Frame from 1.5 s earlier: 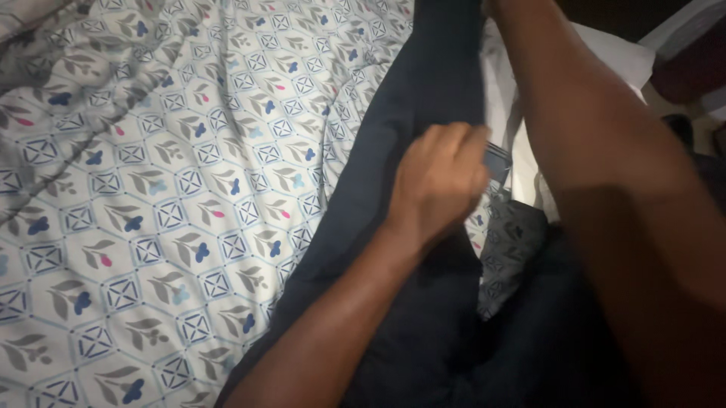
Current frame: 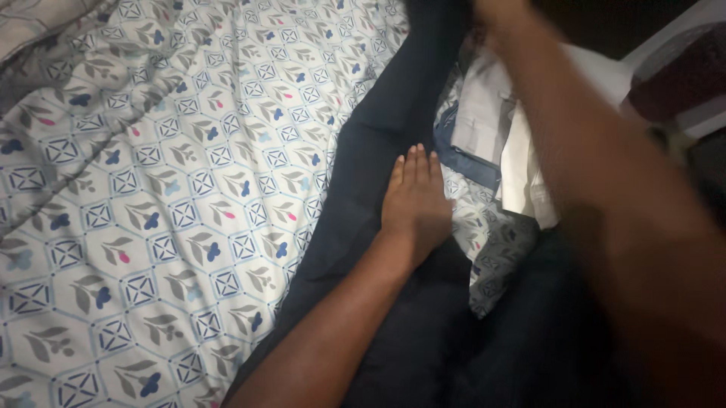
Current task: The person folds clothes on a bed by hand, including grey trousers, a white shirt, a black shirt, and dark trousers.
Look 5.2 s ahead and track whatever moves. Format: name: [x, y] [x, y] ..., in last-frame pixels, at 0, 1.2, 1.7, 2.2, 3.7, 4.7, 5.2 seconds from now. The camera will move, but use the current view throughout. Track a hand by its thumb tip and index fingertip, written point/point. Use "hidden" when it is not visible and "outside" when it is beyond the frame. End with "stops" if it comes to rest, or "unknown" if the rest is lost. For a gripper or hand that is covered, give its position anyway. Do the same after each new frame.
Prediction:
dark navy trousers: [431, 289] [442, 295] [449, 297] [444, 294] [395, 373] [512, 384] outside
left hand: [454, 199]/[430, 152] [450, 190]/[423, 147] [462, 195]/[437, 146] [449, 178]/[448, 163] [458, 270]/[437, 227] outside outside
right hand: [453, 6]/outside [378, 39]/[413, 34] [400, 43]/[426, 13] [356, 94]/[365, 77] [317, 231]/[352, 191] outside outside

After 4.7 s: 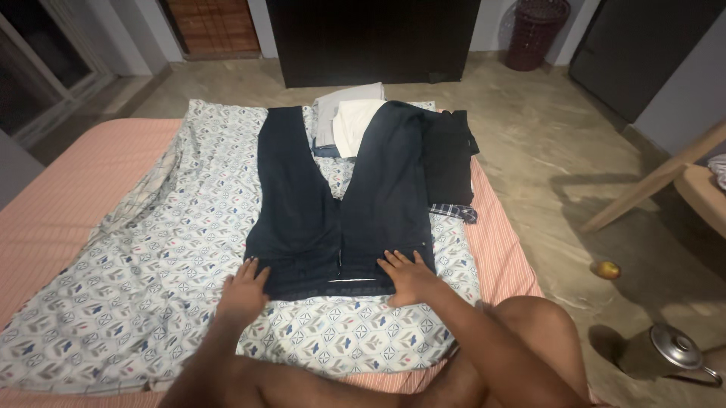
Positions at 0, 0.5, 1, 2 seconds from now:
dark navy trousers: [323, 210] [311, 225] [307, 231] [318, 251]
left hand: [265, 298]/[266, 266] [212, 285]/[215, 283] [364, 242]/[355, 218] [388, 234]/[370, 208]
right hand: [391, 305]/[382, 263] [376, 289]/[361, 278] [372, 251]/[372, 238] [414, 124]/[420, 128]

